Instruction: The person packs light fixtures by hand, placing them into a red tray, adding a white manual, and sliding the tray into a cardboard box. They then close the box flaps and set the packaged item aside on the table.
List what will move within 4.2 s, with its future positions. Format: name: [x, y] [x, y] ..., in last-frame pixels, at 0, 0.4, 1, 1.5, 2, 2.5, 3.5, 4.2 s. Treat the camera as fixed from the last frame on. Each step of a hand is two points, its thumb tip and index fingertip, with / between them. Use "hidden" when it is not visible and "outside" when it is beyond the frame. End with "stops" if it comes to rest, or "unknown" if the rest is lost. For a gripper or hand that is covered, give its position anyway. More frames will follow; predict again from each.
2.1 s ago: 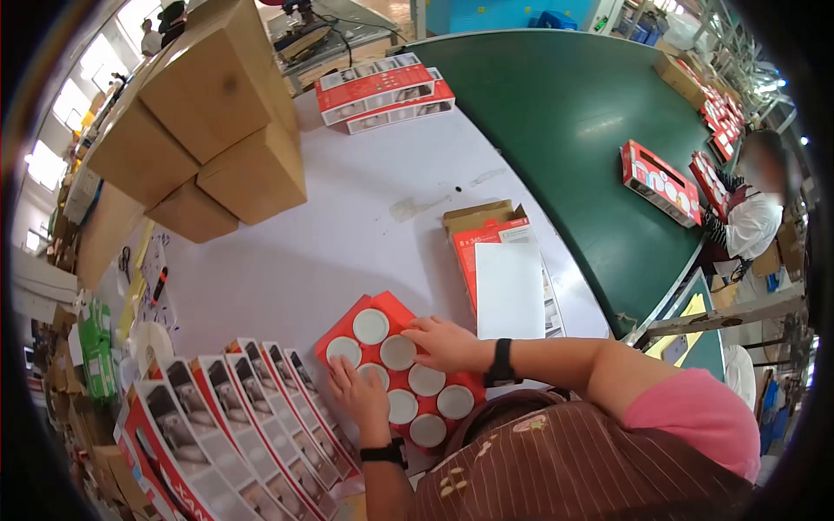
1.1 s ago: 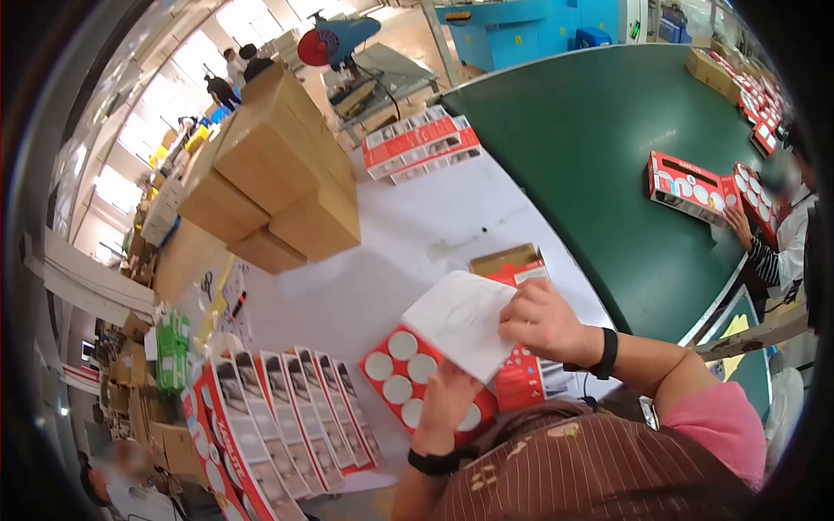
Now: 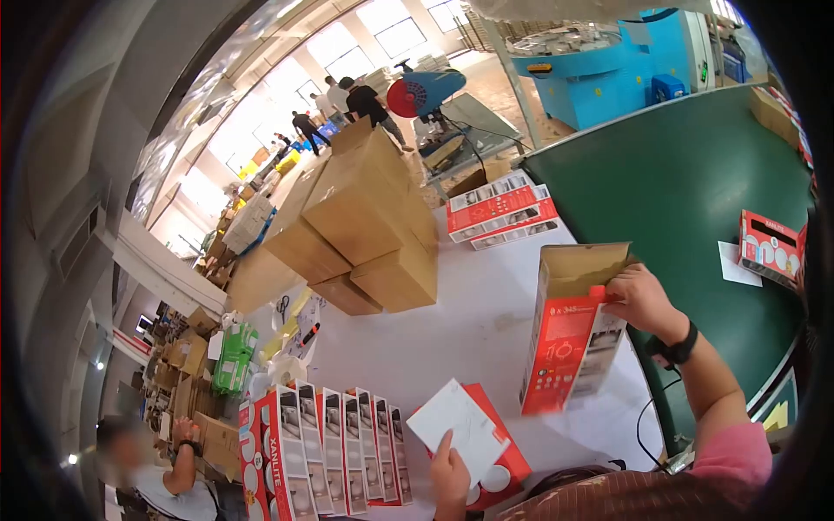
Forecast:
white paper manual: [459, 429] [518, 379] [525, 395] [522, 364] [513, 388] [508, 380] [526, 364] [526, 356]
red Xanlite cardboard box: [573, 332] [562, 374] [546, 374] [546, 373] [550, 376] [554, 379] [565, 371] [573, 362]
left hand: [455, 452]/[447, 432] [541, 434]/[527, 403] [542, 420]/[537, 409] [531, 401]/[525, 404] [539, 428]/[523, 405] [509, 416]/[508, 406] [524, 401]/[522, 387] [524, 389]/[524, 376]
right hand: [607, 316]/[606, 303] [578, 407]/[574, 385] [585, 419]/[567, 399] [568, 385]/[550, 362] [574, 390]/[572, 382] [583, 388]/[575, 382] [598, 367]/[604, 323] [559, 423]/[562, 414]

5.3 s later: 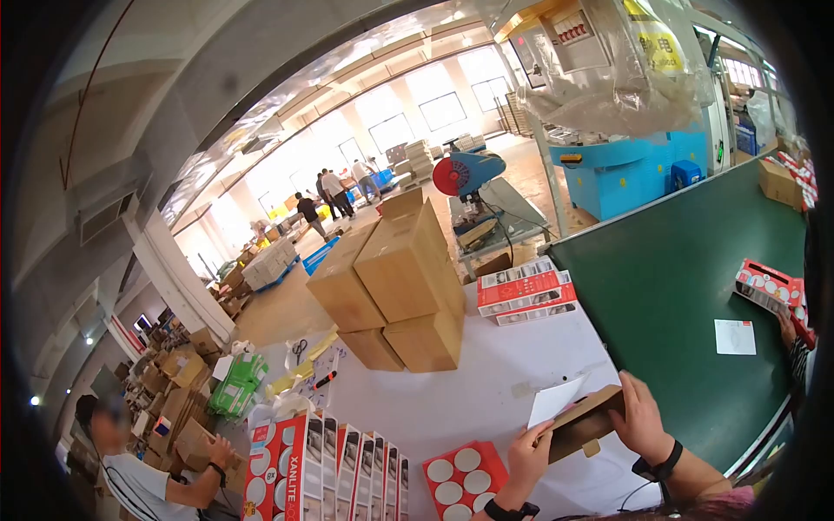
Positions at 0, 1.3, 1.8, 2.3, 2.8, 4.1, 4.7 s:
red tray of eight round lights: [469, 483] [469, 483] [471, 501] [557, 490] [602, 498] [579, 479] [579, 479]
white paper manual: [554, 401] outside outside outside outside [514, 508] [548, 478]
red Xanlite cardboard box: [580, 422] [554, 393] stops
left hand: [549, 431]/[549, 420] outside/[429, 517] outside outside [574, 512]/[570, 505] [517, 460]/[514, 457] [536, 453]/[529, 458]
right hand: [618, 412]/[622, 378] [513, 484]/[515, 473] [493, 489]/[505, 490] [587, 485]/[591, 478] [623, 482]/[626, 486] [610, 406]/[609, 390] [603, 419]/[603, 420]

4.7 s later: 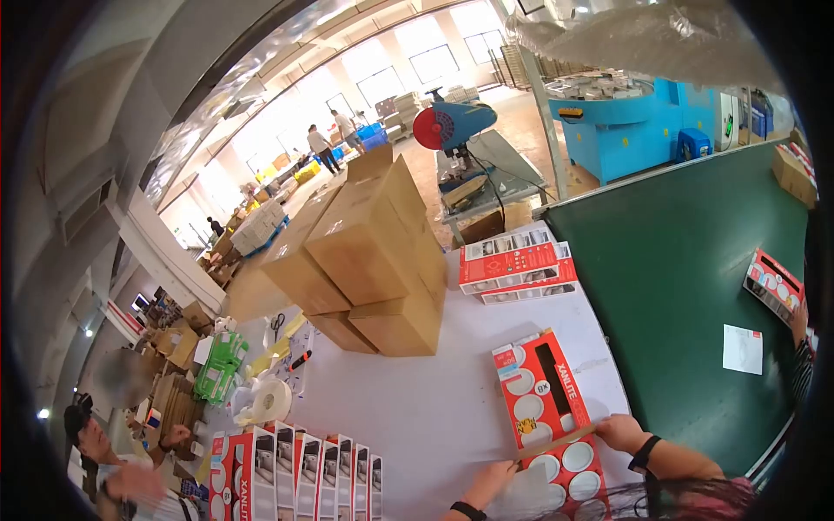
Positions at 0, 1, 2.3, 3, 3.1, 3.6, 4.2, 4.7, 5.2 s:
red tray of eight round lights: [564, 473] [564, 473] [564, 473] [564, 473] [564, 508] [567, 512] outside stops
white paper manual: [528, 492] hidden outside outside outside outside outside outside outside
red Xanlite cardboard box: [541, 395] [556, 434] [559, 444] [560, 444] [560, 445] [561, 447] [560, 444] [563, 476] [568, 493]
left hand: [517, 465]/[510, 468] [523, 507]/[520, 505] [541, 517]/[529, 506] [530, 519]/[521, 515] outside outside [534, 518]/[524, 517] outside outside
right hand: [596, 433]/[596, 433] [607, 485]/[608, 482] [591, 496]/[601, 480] [599, 506]/[610, 479] [599, 514]/[615, 479] outside/[616, 482] [614, 493]/[609, 490] [619, 520]/[613, 519] outside

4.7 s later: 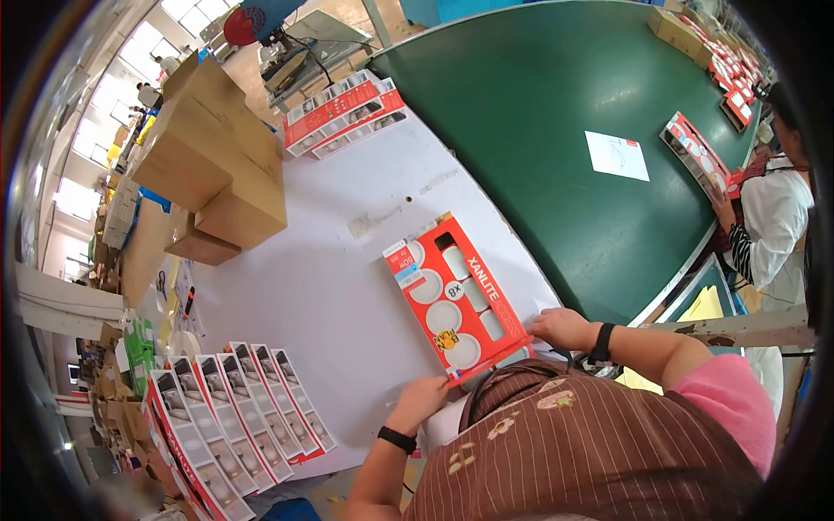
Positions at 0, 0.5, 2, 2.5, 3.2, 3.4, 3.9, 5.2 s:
red tray of eight round lights: [485, 349] [485, 349] [459, 316] [459, 324] [442, 341] [440, 339] [441, 347] hidden
white paper manual: [443, 423] [447, 439] [422, 420] [418, 442] [433, 403] [430, 405] [416, 425] [406, 320]
red Xanlite cardboard box: [456, 300] [469, 317] [456, 324] [450, 311] [453, 333] [451, 326] [454, 341] [494, 393]
left hand: [447, 385]/[442, 386] [460, 411]/[455, 410] [402, 321]/[394, 306] [418, 331]/[406, 314] [415, 333]/[410, 314] [416, 337]/[414, 317] [396, 343]/[387, 322] [294, 408]/[327, 326]
right hand: [543, 335]/[536, 336] [555, 360]/[544, 358] [497, 282]/[494, 260] [507, 292]/[503, 267] [481, 372]/[448, 355] [477, 366]/[437, 342] [478, 370]/[449, 348] [498, 313]/[472, 309]

